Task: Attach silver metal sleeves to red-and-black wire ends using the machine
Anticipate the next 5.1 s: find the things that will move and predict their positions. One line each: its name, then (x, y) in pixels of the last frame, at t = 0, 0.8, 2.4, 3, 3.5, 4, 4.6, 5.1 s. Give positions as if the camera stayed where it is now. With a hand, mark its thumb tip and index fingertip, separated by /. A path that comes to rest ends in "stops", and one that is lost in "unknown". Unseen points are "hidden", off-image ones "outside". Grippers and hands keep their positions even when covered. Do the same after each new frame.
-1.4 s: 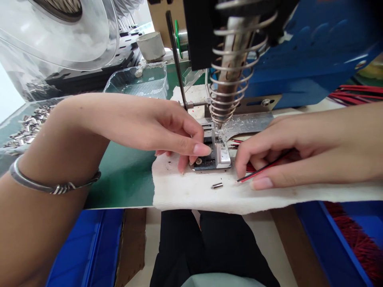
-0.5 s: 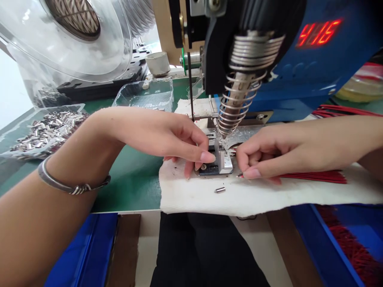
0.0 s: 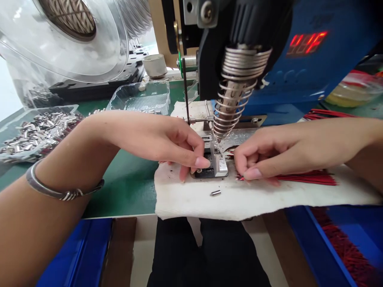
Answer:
red-and-black wire: (241, 176) (250, 140) (255, 135) (251, 136) (257, 133) (254, 134) (252, 138) (253, 137)
silver metal sleeve: hidden hidden hidden hidden hidden (172, 141) (179, 166) (187, 164)
left hand: (207, 175)/(189, 182) (204, 174)/(188, 181) (89, 122)/(98, 141) unknown
right hand: (242, 181)/(260, 183) (232, 150)/(238, 153) (230, 149)/(232, 154) (229, 147)/(230, 153) (229, 143)/(231, 151) (229, 145)/(228, 152) (228, 149)/(226, 154) (230, 148)/(228, 154)

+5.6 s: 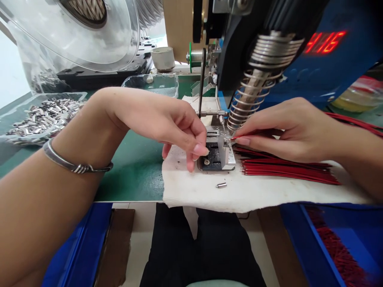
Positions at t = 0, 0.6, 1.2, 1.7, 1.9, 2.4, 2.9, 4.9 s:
left hand: (209, 156)/(194, 169) (209, 156)/(194, 166) (218, 155)/(198, 160) (216, 156)/(194, 163) (214, 155)/(192, 162) (213, 155)/(193, 166) (213, 161)/(195, 166) (216, 153)/(195, 153)

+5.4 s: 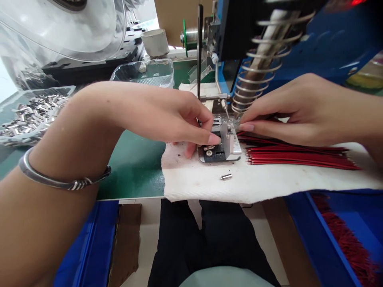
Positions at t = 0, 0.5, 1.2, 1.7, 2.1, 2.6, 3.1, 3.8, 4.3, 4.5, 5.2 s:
silver metal sleeve: (209, 147) (209, 147) (210, 145) (207, 145) (207, 147) (205, 149) (211, 146) (215, 141) (223, 135) (226, 133) (226, 134)
left hand: (220, 143)/(197, 150) (211, 144)/(194, 155) (208, 150)/(198, 151) (208, 150)/(203, 155) (204, 152)/(202, 154) (202, 146)/(194, 152) (200, 147)/(198, 156) (201, 141)/(199, 158) (210, 140)/(193, 162) (220, 137)/(193, 161) (215, 140)/(207, 151)

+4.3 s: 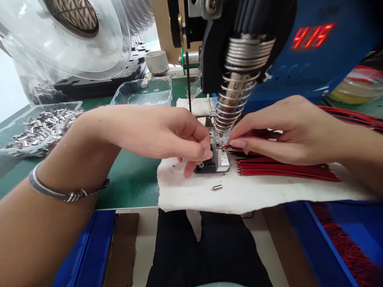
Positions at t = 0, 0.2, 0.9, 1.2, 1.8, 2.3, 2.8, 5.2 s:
red-and-black wire: (253, 135) (253, 134) (251, 136) (250, 137) (245, 145) (249, 144) (249, 142) (254, 144)
silver metal sleeve: (213, 150) (216, 148) (216, 148) (216, 147) (216, 152) (214, 150) hidden (202, 152)
left hand: (201, 154)/(186, 174) (209, 151)/(186, 173) (206, 153)/(199, 164) (208, 154)/(195, 162) (209, 156)/(202, 163) (212, 155)/(196, 161) (202, 160)/(191, 163) (191, 160)/(187, 163)
right hand: (236, 141)/(231, 147) (234, 141)/(229, 147) (234, 144)/(230, 148) (236, 145)/(233, 149) (234, 159)/(228, 156) (236, 155)/(234, 159) (236, 151)/(233, 157) (241, 151)/(240, 156)

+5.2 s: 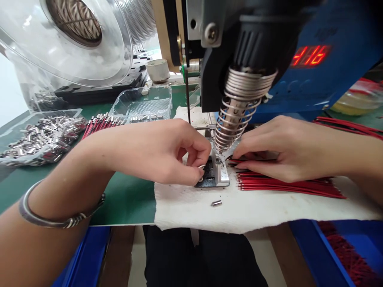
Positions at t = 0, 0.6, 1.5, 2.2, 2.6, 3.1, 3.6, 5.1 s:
red-and-black wire: (254, 158) (258, 161) (257, 163) (257, 159) (256, 149) (255, 154) (255, 155) (256, 157)
silver metal sleeve: (202, 167) (201, 164) (202, 163) (203, 163) (206, 162) (208, 160) (208, 158) (206, 163)
left hand: (190, 174)/(186, 178) (190, 172)/(187, 178) (192, 170)/(188, 177) (196, 167)/(191, 179) (203, 167)/(192, 181) (202, 167)/(191, 182) (202, 164)/(189, 177) (205, 168)/(193, 174)
right hand: (242, 165)/(241, 169) (248, 169)/(253, 173) (248, 169)/(249, 171) (246, 164)/(245, 169) (241, 155)/(237, 157) (240, 161)/(232, 163) (241, 161)/(233, 165) (240, 165)/(240, 168)

